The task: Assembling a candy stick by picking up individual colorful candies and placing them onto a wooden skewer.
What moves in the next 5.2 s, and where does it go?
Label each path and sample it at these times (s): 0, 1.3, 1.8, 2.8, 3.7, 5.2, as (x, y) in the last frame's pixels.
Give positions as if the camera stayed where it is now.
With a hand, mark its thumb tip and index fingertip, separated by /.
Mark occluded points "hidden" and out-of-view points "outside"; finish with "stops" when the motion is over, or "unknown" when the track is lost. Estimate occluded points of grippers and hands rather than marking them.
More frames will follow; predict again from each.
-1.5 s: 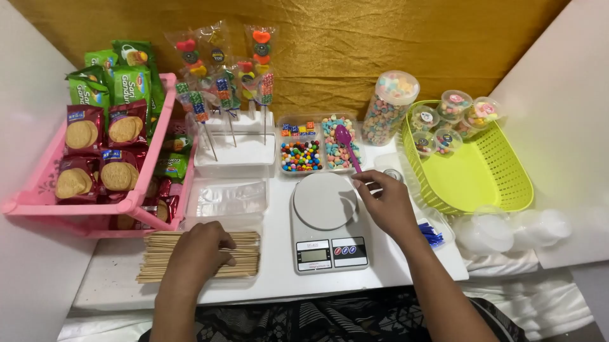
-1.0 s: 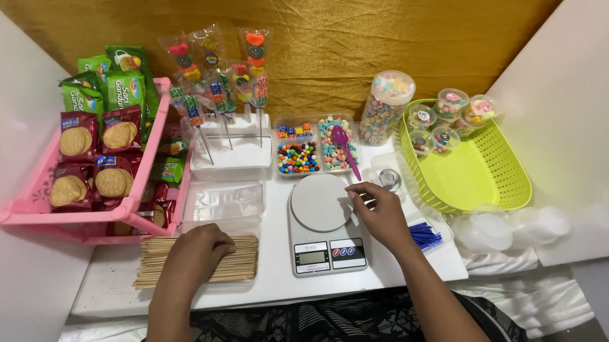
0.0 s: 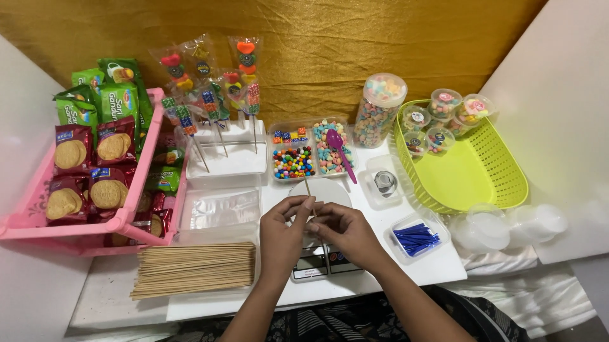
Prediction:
wooden skewer: (311, 217) (341, 209) (339, 209) (337, 233) (326, 237) (327, 238)
left hand: (311, 199)/(317, 198) (280, 136)/(284, 132) (283, 137)/(287, 136) (292, 189)/(291, 181) (300, 194)/(300, 186) (304, 194)/(304, 189)
right hand: (307, 227)/(302, 217) (337, 189)/(329, 191) (335, 191)/(328, 192) (332, 220)/(320, 217) (324, 233)/(316, 246) (323, 235)/(311, 242)

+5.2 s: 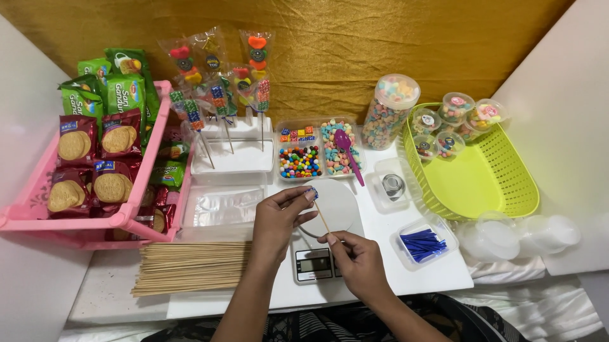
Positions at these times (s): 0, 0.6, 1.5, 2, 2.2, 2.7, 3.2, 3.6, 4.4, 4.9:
blue dotted cube candy: (312, 194) (315, 197) (318, 205) (322, 205) (323, 206) (322, 205) (325, 205) (335, 215) stops
left hand: (313, 195)/(312, 190) (318, 199)/(317, 193) (318, 196)/(320, 203) (322, 198)/(325, 205) (324, 198)/(326, 205) (320, 199)/(325, 202) (323, 200)/(331, 205) (335, 208)/(339, 213) stops
right hand: (330, 238)/(317, 244) (330, 238)/(320, 241) (330, 240)/(322, 237) (332, 238)/(324, 236) (333, 239)/(323, 236) (332, 236)/(323, 227) (333, 235)/(327, 223) (336, 230)/(326, 222) (337, 229)/(327, 237) (339, 229)/(331, 242)

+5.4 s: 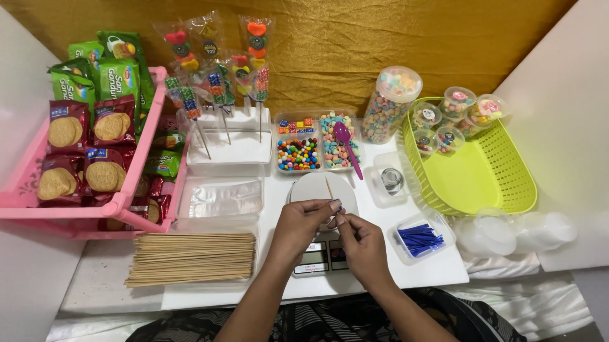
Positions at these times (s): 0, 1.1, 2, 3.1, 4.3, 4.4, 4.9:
wooden skewer: (342, 226) (343, 226) (345, 218) (343, 220) (333, 234) (332, 235) (328, 236)
blue dotted cube candy: (338, 207) (336, 200) (338, 195) (335, 197) (326, 215) (324, 216) (321, 220)
orange dotted cube candy: (308, 123) (308, 123) hidden (307, 114) (316, 182) stops
left hand: (339, 204)/(341, 204) (291, 142)/(298, 136) (300, 124)/(299, 122) (304, 122)/(307, 112) (309, 184)/(308, 179) stops
right hand: (339, 219)/(331, 233) (339, 214)/(328, 225) (341, 207)/(331, 219) (338, 210)/(329, 222) (329, 227)/(320, 242) (329, 229)/(319, 243) (326, 232)/(317, 246)

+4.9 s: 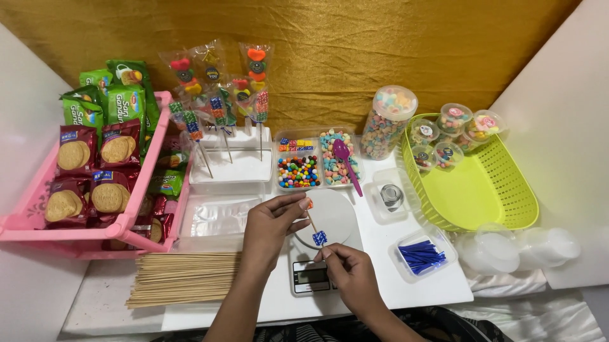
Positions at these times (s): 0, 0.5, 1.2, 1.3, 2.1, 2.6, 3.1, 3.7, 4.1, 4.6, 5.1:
wooden skewer: (326, 255) (328, 254) (330, 254) (330, 254) (331, 255) (332, 256) (335, 251) (340, 247) (339, 246) (341, 242) (339, 240)
blue dotted cube candy: (320, 238) (321, 237) (322, 235) (323, 235) (323, 235) (324, 236) (328, 231) (332, 226) (331, 226) (334, 221) (332, 220)
orange dotted cube candy: (308, 204) (310, 205) (314, 209) (316, 210) (315, 212) (316, 214) (325, 222) (328, 216) (327, 215) (329, 210) (329, 209)
left hand: (307, 203)/(307, 196) (308, 202)/(309, 200) (314, 206)/(313, 206) (316, 208)/(316, 207) (313, 205)/(315, 213) (316, 207)/(318, 215) (326, 214)/(326, 220) (331, 214)/(334, 216) (302, 194)/(310, 196) (290, 149)/(300, 145) (288, 142)/(294, 139)
right hand: (324, 251)/(316, 265) (324, 250)/(316, 263) (326, 249)/(318, 261) (327, 248)/(319, 260) (327, 249)/(319, 261) (328, 249)/(320, 260) (332, 244)/(323, 255) (336, 239)/(326, 250) (334, 239)/(324, 249) (336, 233)/(327, 246) (336, 232)/(327, 245)

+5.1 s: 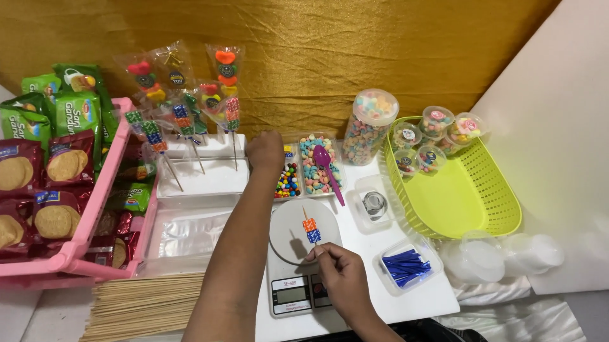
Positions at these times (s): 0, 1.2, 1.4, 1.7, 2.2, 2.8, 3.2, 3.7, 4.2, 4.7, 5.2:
wooden skewer: (321, 257) (320, 261) (321, 263) (318, 269) (309, 276) stops
blue dotted cube candy: (313, 236) (312, 238) (312, 240) (310, 248) (300, 258) (299, 261) (300, 260) (302, 259) stops
orange dotted cube candy: (309, 225) (307, 228) (307, 229) (305, 237) (295, 247) (294, 249) (296, 249) stops
yellow cube candy: hidden (292, 162) (293, 186) (287, 236) (274, 234) (280, 231) (283, 232) (288, 235) (291, 239) stops
left hand: (267, 150)/(273, 146) (291, 167)/(290, 162) (294, 189)/(292, 183) (288, 233)/(287, 227) (274, 231)/(278, 222) (281, 227)/(283, 219) (284, 228)/(286, 219) (290, 231)/(292, 224) (294, 234)/(296, 226) (291, 227)/(298, 238) (294, 231)/(299, 238)
right hand: (317, 249)/(308, 263) (316, 252)/(306, 266) (316, 253)/(307, 268) (312, 261)/(304, 278) (305, 271)/(298, 288) (305, 274)/(298, 291) (304, 274)/(296, 291) (306, 273)/(298, 287) (306, 272)/(297, 284) stops

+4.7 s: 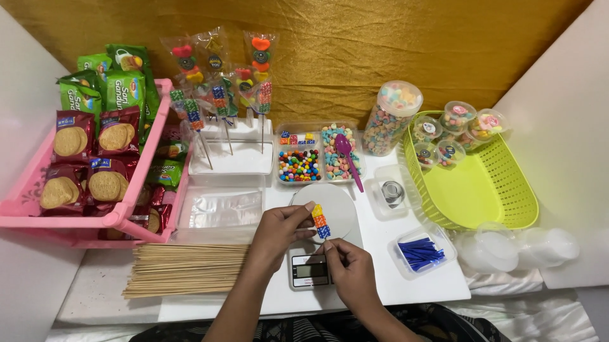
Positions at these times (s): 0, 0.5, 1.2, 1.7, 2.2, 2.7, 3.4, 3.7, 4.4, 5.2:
wooden skewer: (331, 252) (331, 252) (337, 246) (335, 244) (334, 246) (334, 246) (339, 242) (344, 238) (348, 241) (335, 245)
blue dotted cube candy: (324, 231) (323, 232) (330, 225) (328, 224) (327, 226) (327, 225) (332, 220) (336, 216) (343, 214) (329, 224)
orange dotted cube candy: (320, 220) (320, 222) (327, 214) (325, 214) (323, 215) (323, 214) (328, 210) (332, 206) (341, 203) (325, 213)
yellow cube candy: (317, 210) (318, 211) (323, 203) (321, 203) (319, 205) (319, 205) (325, 199) (328, 196) (341, 192) (322, 202)
small clear plastic bag: hidden hidden hidden hidden (236, 207) (236, 207) (250, 215) (281, 223) (317, 225) (306, 204)
left hand: (314, 204)/(319, 216) (317, 208)/(320, 215) (237, 203)/(239, 193) (227, 208)/(227, 192) (244, 212)/(235, 192) (232, 197)/(233, 198) (257, 195)/(262, 196) (284, 213)/(291, 211) (308, 223)/(309, 245) (294, 205)/(292, 201)
right hand: (326, 243)/(317, 256) (326, 244)/(318, 256) (333, 238)/(324, 249) (332, 237)/(323, 249) (330, 239)/(322, 252) (331, 238)/(322, 251) (335, 233)/(325, 246) (341, 230)/(332, 243) (344, 229)/(332, 237) (332, 237)/(320, 247)

